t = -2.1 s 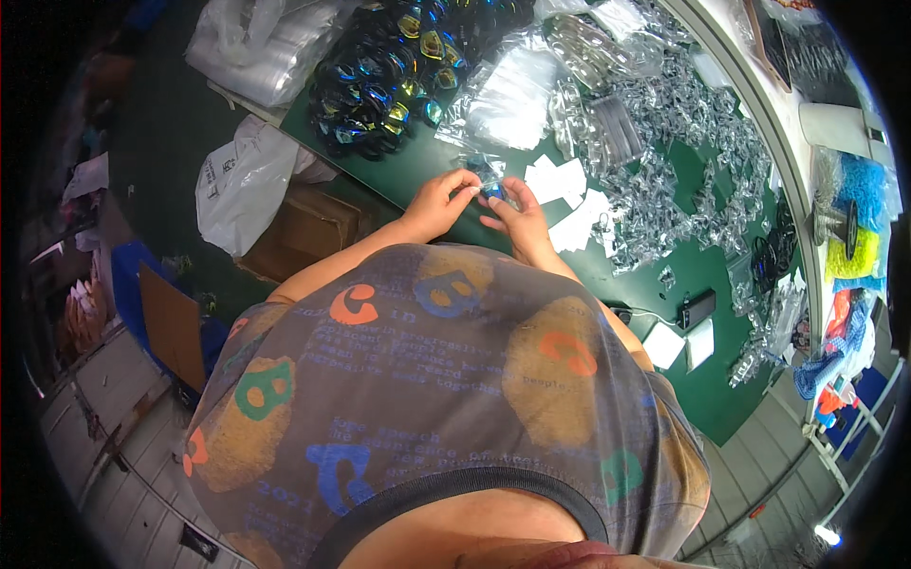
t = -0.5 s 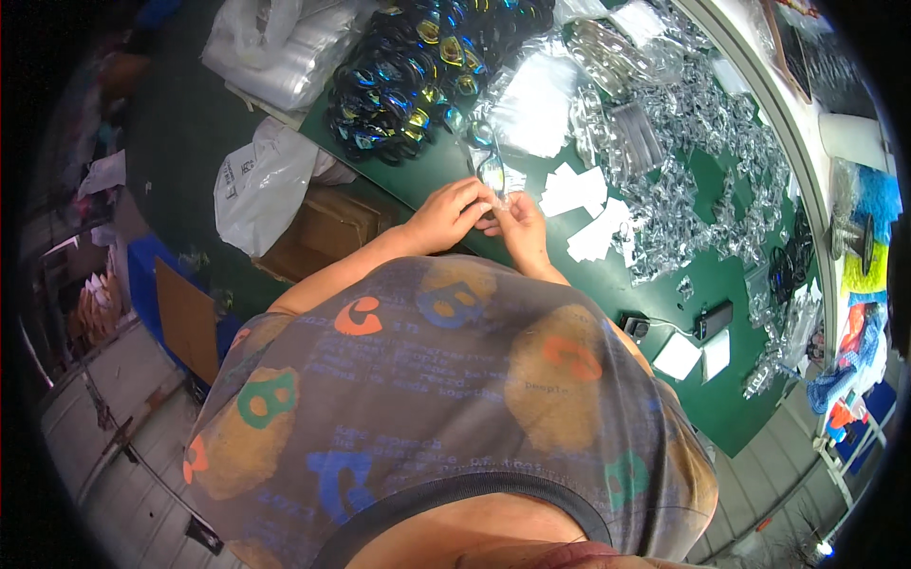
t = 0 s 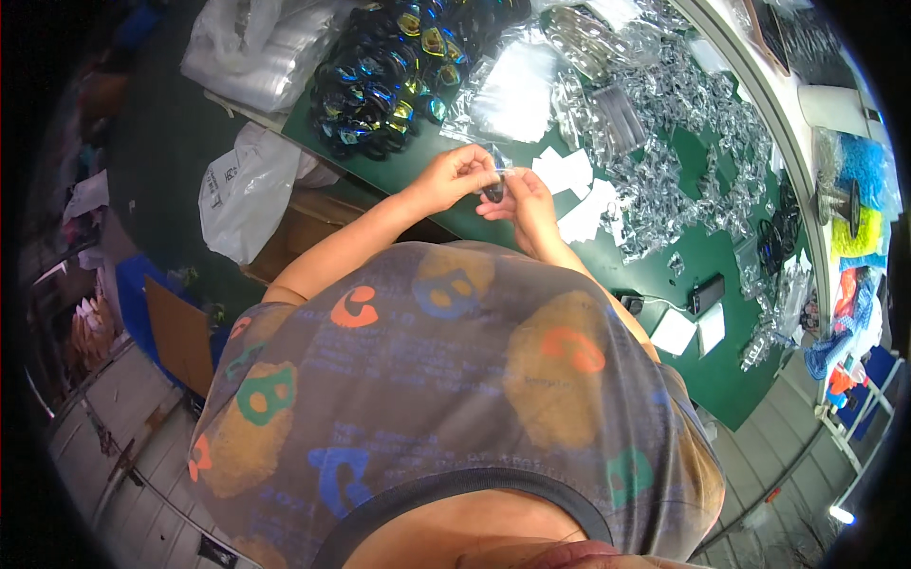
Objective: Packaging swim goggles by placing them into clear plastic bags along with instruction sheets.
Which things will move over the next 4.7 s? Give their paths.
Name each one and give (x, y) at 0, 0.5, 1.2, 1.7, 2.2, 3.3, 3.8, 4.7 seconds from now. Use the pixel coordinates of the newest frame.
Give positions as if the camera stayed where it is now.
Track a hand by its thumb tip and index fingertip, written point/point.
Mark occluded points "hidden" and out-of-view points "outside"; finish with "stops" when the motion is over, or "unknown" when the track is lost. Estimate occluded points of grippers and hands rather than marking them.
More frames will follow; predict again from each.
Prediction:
black swim goggles with mirrored lenses: (494, 182) (495, 195) (515, 229) (522, 233) (519, 236) (508, 229) (514, 236) (521, 227)
clear plastic bag: (495, 174) (501, 191) (513, 227) (523, 227) (521, 232) (507, 214) (518, 229) (529, 218)
left hand: (491, 180)/(491, 175) (491, 196)/(489, 190) (488, 220)/(491, 217) (538, 222)/(534, 218) (533, 216)/(526, 211) (526, 182)/(526, 174) (529, 222)/(531, 219) (524, 205)/(526, 202)
right hand: (508, 173)/(500, 180) (514, 205)/(519, 207) (541, 186)/(502, 213) (549, 184)/(510, 191) (540, 187)/(504, 200) (539, 181)/(504, 197) (540, 186)/(504, 198) (561, 197)/(553, 200)

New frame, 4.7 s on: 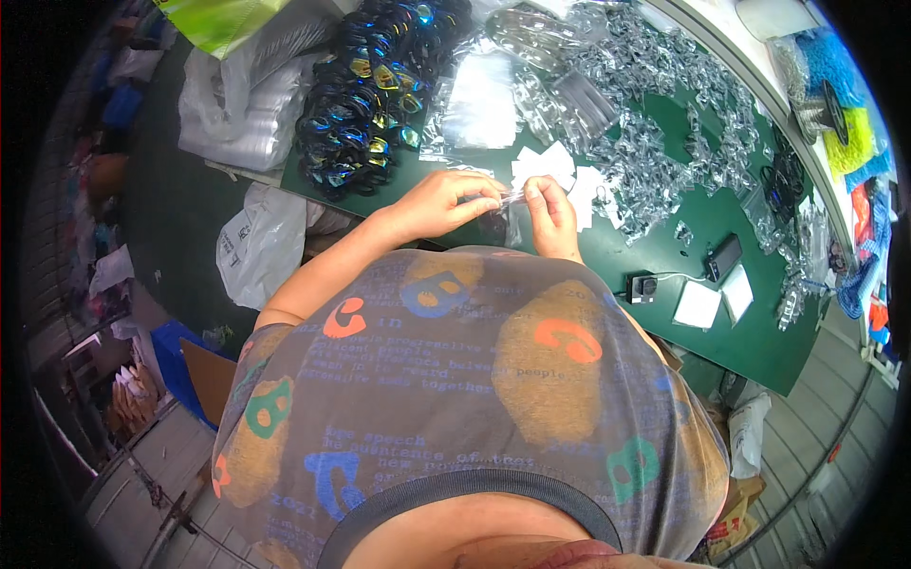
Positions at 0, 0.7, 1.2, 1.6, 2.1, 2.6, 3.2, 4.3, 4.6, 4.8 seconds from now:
black swim goggles with mirrored lenses: (497, 226) (492, 229) (490, 229) (489, 229) (489, 213) (476, 222) (462, 223) stops
clear plastic bag: (503, 216) (496, 216) (494, 216) (493, 216) (486, 198) (481, 203) (471, 203) stops
left hand: (493, 204)/(496, 201) (489, 195)/(492, 191) (492, 199)/(491, 194) (491, 198)/(491, 193) (476, 206)/(454, 195) (477, 195)/(478, 160) (473, 189)/(474, 160) (483, 194)/(480, 155) stops
right hand: (530, 189)/(525, 194) (525, 194)/(517, 194) (522, 191)/(514, 190) (520, 190)/(513, 188) (517, 193)/(506, 195) (519, 179)/(506, 178) (510, 186)/(506, 186) (495, 181)/(494, 177) stops

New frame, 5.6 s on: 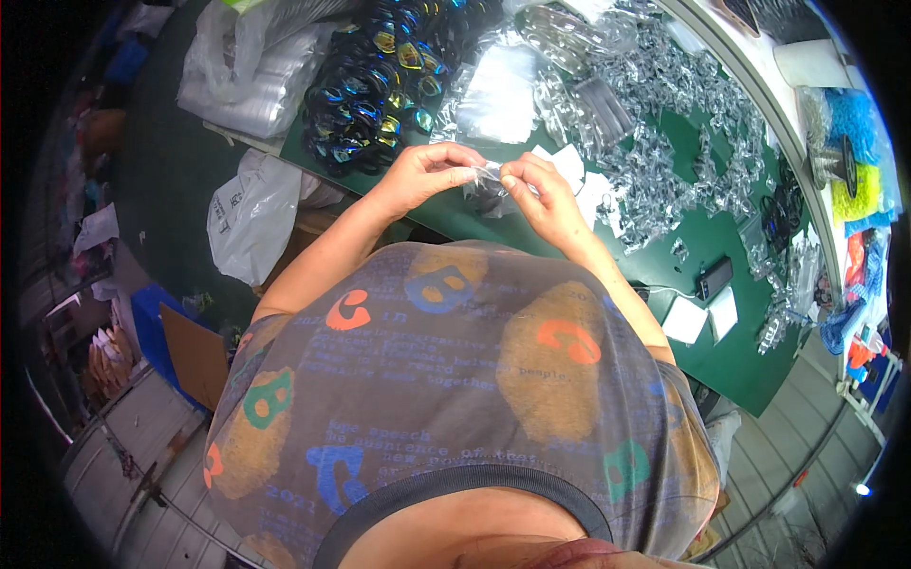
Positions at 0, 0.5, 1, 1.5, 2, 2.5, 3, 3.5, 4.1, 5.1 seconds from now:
black swim goggles with mirrored lenses: (488, 199) (488, 197) (491, 193) (499, 214) (510, 216) (539, 234) (662, 318) hidden hidden hidden
clear plastic bag: (490, 189) (489, 188) (491, 188) (506, 207) (512, 209) (543, 231) (676, 320) hidden hidden hidden
black swim goggles with mirrored lenses: hidden hidden hidden hidden hidden hidden hidden hidden (344, 138) (451, 197)
left hand: (469, 176)/(478, 165) (472, 177)/(473, 170) (482, 179)/(480, 171) (408, 154)/(406, 150) (504, 189)/(500, 179) (528, 214)/(529, 203) (524, 201)/(521, 195) (409, 142)/(406, 140) (327, 130)/(329, 133) (441, 209)/(442, 206)
right hand: (505, 183)/(505, 180) (504, 183)/(503, 178) (502, 182)/(499, 175) (531, 190)/(529, 182) (524, 194)/(524, 185) (566, 237)/(579, 238) (701, 343)/(696, 362) (672, 403)/(661, 409) (704, 242)/(702, 238) (523, 168)/(498, 152)

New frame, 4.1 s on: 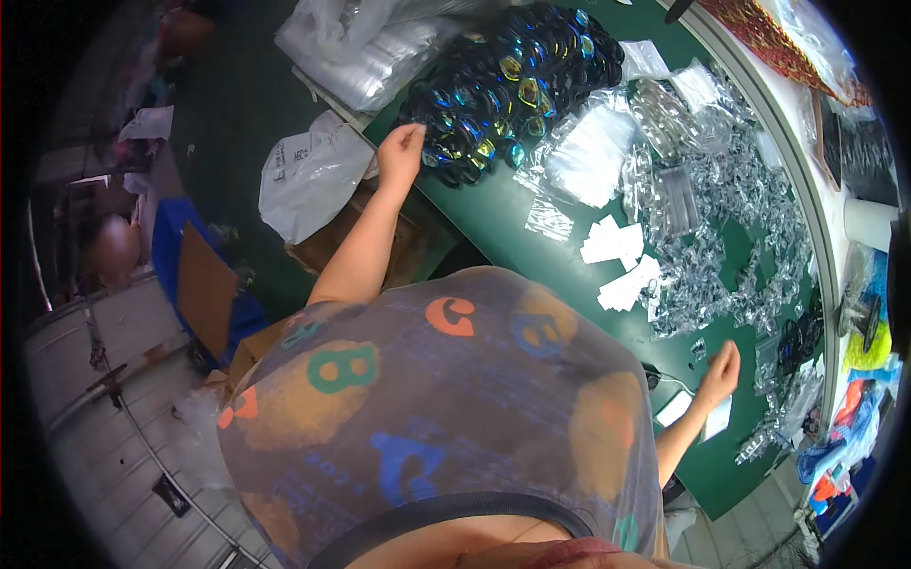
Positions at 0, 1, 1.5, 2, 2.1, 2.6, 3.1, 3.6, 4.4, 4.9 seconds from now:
black swim goggles with mirrored lenses: (434, 142) (535, 249) (530, 227) (529, 207) (532, 207) (541, 212) (540, 212) (542, 210) (585, 221) (607, 252)
small clear packet of goggle accessories: hidden hidden hidden hidden hidden hidden hidden hidden (589, 229) (608, 256)
left hand: (422, 128)/(421, 131) (524, 258)/(523, 254) (536, 235)/(539, 242) (534, 209)/(546, 213) (537, 208)/(548, 212) (545, 218)/(553, 221) (542, 217)/(544, 218) (545, 216)/(547, 218) (587, 218)/(593, 227) (605, 253)/(610, 250)
right hand: (725, 350)/(725, 345) (606, 245)/(587, 220) (633, 204)/(629, 201) (624, 198)/(632, 201) (624, 198)/(632, 200) (637, 197)/(648, 201) (622, 184)/(619, 180) (627, 182)/(626, 177) (590, 231)/(590, 231) (616, 266)/(610, 270)

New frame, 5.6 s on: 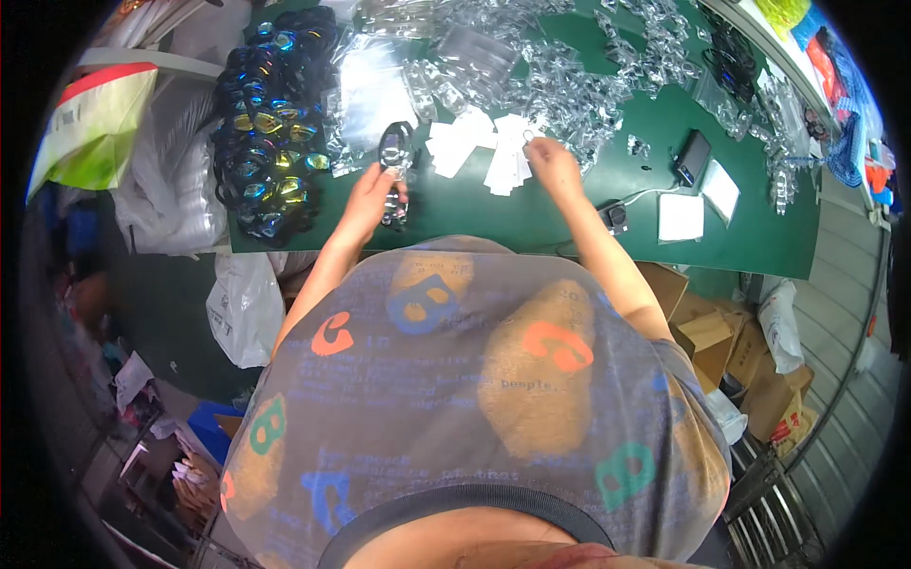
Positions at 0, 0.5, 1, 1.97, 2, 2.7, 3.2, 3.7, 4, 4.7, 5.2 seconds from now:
black swim goggles with mirrored lenses: (394, 172) (429, 169) (442, 174) (433, 167) (430, 171) (402, 184) (434, 154) (448, 174) (435, 155) (446, 151) (456, 148)
small clear packet of goggle accessories: (394, 174) (429, 174) (444, 180) hidden hidden hidden hidden hidden hidden hidden hidden
small clear packet of earplugs: (532, 139) (483, 160) (449, 179) hidden hidden hidden hidden hidden hidden hidden hidden
white folded instruction sheet: hidden hidden (507, 139) (512, 123) (509, 120) (479, 138) (444, 162) (447, 148) (420, 131) (442, 141) (450, 146)
left hand: (391, 171)/(395, 175) (430, 162)/(441, 164) (430, 165)/(453, 169) (439, 192)/(441, 183) (439, 188)/(440, 178) (418, 191)/(420, 183) (424, 156)/(452, 145) (445, 163)/(456, 152) (421, 144)/(442, 138) (447, 151)/(457, 141) (454, 151)/(471, 147)
right hand: (524, 155)/(529, 145) (498, 161)/(495, 160) (456, 178)/(450, 179) (513, 134)/(520, 105) (518, 131)/(523, 106) (548, 118)/(559, 117) (447, 130)/(439, 123) (465, 118)/(470, 99) (470, 135)/(452, 141) (452, 76)/(461, 51) (462, 81)/(465, 59)

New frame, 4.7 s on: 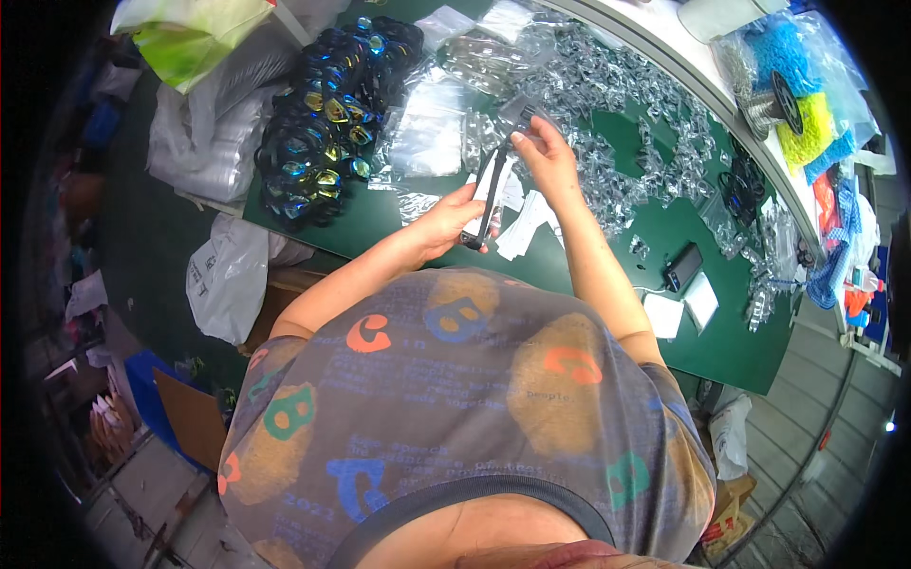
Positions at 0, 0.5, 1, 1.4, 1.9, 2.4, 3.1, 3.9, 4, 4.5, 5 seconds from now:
black swim goggles with mirrored lenses: (487, 202) (497, 202) (464, 234) (462, 244) (523, 256) (523, 216) (503, 193) (522, 182) (532, 179) (525, 189) (516, 185)
white folded instruction sheet: (487, 192) (495, 199) (466, 232) (460, 242) hidden hidden hidden hidden hidden hidden hidden
clear plastic bag: (417, 206) (417, 206) (417, 206) (417, 206) (427, 206) (440, 196) (493, 226) (492, 218) stops
left hand: (491, 202)/(500, 196) (499, 205)/(511, 205) (471, 202)/(485, 220) (474, 227)/(483, 240) (426, 220)/(424, 208) (438, 211)/(440, 213) (488, 211)/(499, 207) (480, 203)/(484, 204) (475, 197)/(473, 200) (483, 206)/(479, 205) (490, 207)/(490, 206)
right hand: (515, 139)/(528, 120) (521, 147)/(529, 129) (510, 221)/(484, 204) (481, 258)/(470, 222) (514, 275)/(517, 266) (507, 229)/(515, 216) (495, 213)/(515, 186) (503, 202)/(519, 185) (510, 198)/(527, 182) (505, 200)/(514, 188) (503, 211)/(516, 183)

